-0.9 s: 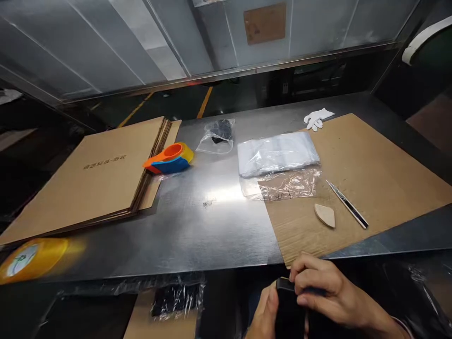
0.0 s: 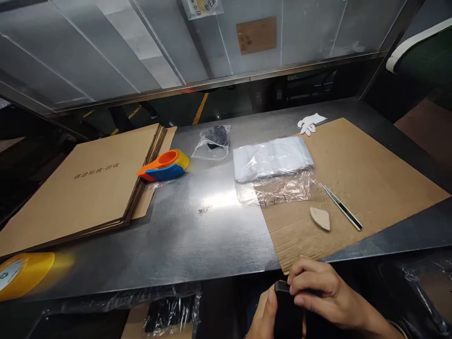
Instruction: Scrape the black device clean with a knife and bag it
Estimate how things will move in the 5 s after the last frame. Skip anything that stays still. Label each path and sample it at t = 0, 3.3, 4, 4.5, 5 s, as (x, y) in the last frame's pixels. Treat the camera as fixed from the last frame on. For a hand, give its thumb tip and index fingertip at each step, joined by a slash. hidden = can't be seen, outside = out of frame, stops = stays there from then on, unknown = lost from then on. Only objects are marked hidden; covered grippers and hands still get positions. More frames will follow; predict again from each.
black rectangular plastic device: (288, 311) (211, 303) (206, 314) (215, 289) (230, 283)
utility knife with cream handle: (343, 207) hidden hidden (277, 293) (277, 304)

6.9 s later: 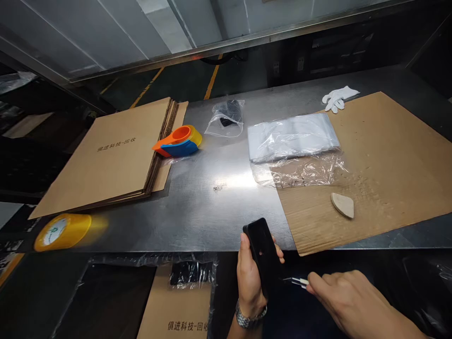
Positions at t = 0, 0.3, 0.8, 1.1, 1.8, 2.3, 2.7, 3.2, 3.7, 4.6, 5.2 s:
black rectangular plastic device: (263, 256) (266, 257) (261, 255) (264, 261) (266, 264) (266, 261) (276, 259) (292, 265) (300, 270) (314, 298) (309, 289)
utility knife with cream handle: (309, 284) (309, 285) (314, 267) (305, 273) (311, 271) (314, 268) (348, 225) (369, 202) (383, 210) stops
left hand: (246, 231)/(273, 239) (246, 242)/(268, 230) (239, 238)/(258, 221) (237, 249)/(255, 227) (239, 260)/(254, 231) (242, 246)/(258, 226) (259, 233)/(278, 225) (277, 231)/(302, 233) (289, 235)/(304, 250) (296, 252)/(331, 296) (289, 250)/(319, 275)
right hand: (317, 284)/(317, 296) (305, 283)/(313, 300) (298, 275)/(311, 288) (289, 270)/(295, 286) (298, 272)/(298, 280) (298, 271)/(308, 288) (338, 226)/(336, 230) (360, 209)/(359, 199) (299, 305)/(301, 292) (309, 255)/(308, 259) (310, 246)/(298, 244)

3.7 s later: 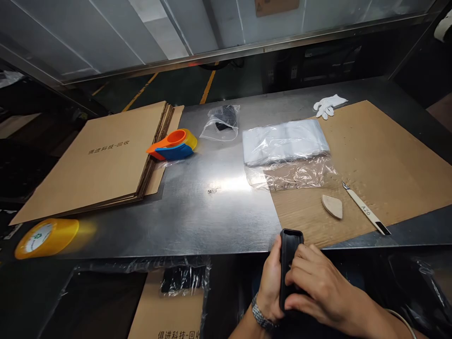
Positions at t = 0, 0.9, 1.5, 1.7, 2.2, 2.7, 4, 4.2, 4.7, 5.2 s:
black rectangular plastic device: (290, 268) (303, 296) (299, 288) (295, 283) (292, 279) (291, 277) (290, 258) (293, 263) (293, 270) (294, 271)
utility knife with cream handle: (367, 210) (367, 210) (367, 210) (367, 210) (367, 210) (367, 210) (360, 202) (363, 206) (310, 261) (310, 262)
left hand: (281, 235)/(295, 250) (288, 252)/(320, 294) (281, 250)/(309, 274) (277, 248)/(300, 260) (276, 244)/(305, 262) (277, 241)/(308, 253) (275, 239)/(273, 229) (281, 248)/(275, 233) (284, 255)/(275, 242) (285, 258)/(275, 244)
right hand: (288, 301)/(291, 290) (299, 254)/(298, 258) (300, 246)/(289, 244) (300, 265)/(290, 237) (297, 266)/(294, 235) (302, 232)/(295, 239) (354, 202)/(357, 195) (361, 205)/(358, 202) (310, 265)/(298, 247) (310, 264)/(299, 248)

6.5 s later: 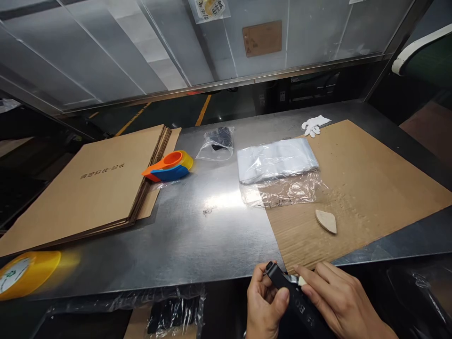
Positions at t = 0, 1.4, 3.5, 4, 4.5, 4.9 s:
black rectangular plastic device: (295, 299) (296, 303) (295, 233) stops
utility knife with cream handle: (307, 284) (312, 276) (364, 215) stops
small clear plastic bag: hidden hidden (276, 182) (280, 204) (295, 251) (306, 268)
left hand: (288, 289)/(277, 267) (294, 295)/(281, 269) unknown
right hand: (307, 287)/(294, 268) (294, 281)/(301, 293) (271, 172)/(275, 177) (281, 195)/(285, 194) unknown

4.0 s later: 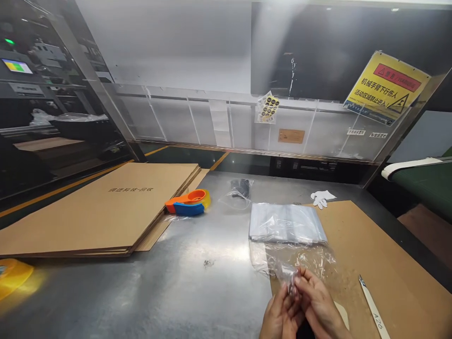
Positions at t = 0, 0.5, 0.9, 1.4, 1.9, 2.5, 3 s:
black rectangular plastic device: (304, 328) (304, 328) (304, 328) (304, 328) (304, 328) (304, 330) outside
small clear plastic bag: (291, 276) outside outside outside outside (279, 315) (288, 310)
left hand: (285, 280)/(294, 285) (296, 324)/(295, 322) outside outside outside (267, 312)/(272, 306) (281, 312)/(281, 312)

